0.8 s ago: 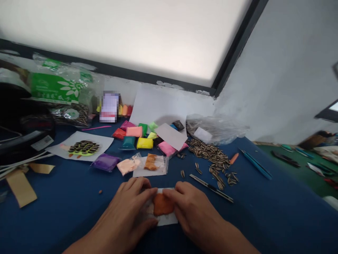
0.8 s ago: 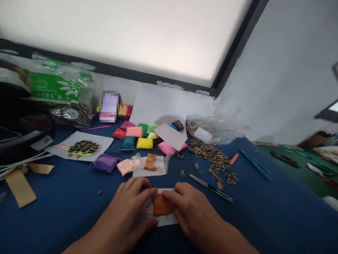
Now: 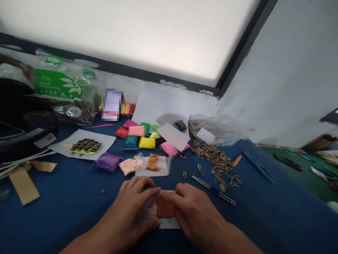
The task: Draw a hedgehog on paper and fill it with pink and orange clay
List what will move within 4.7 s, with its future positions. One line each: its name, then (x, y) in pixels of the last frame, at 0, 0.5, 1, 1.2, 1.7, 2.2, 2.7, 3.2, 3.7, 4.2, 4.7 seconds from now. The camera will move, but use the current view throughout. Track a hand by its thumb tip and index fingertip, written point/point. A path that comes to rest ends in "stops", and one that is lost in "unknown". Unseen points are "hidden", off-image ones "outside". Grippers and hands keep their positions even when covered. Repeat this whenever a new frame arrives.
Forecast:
small bit of orange clay: hidden hidden hidden hidden (166, 204) (163, 210) (164, 206) (164, 203) stops
left hand: (149, 218)/(163, 193) (153, 217)/(161, 193) (153, 219)/(163, 192) (153, 218)/(164, 191) (166, 208)/(171, 201) (164, 202)/(162, 215) (153, 188)/(152, 199) (158, 193)/(158, 202) (167, 196)/(165, 213) (161, 198)/(155, 198) (166, 197)/(165, 201)
right hand: (175, 207)/(161, 201) (169, 208)/(162, 210) (178, 202)/(173, 213) (176, 200)/(167, 203) (168, 205)/(167, 211) (162, 207)/(158, 212) (173, 189)/(169, 191) (174, 193)/(166, 197) (164, 198)/(169, 204) (169, 200)/(164, 203) (164, 201)/(163, 199)

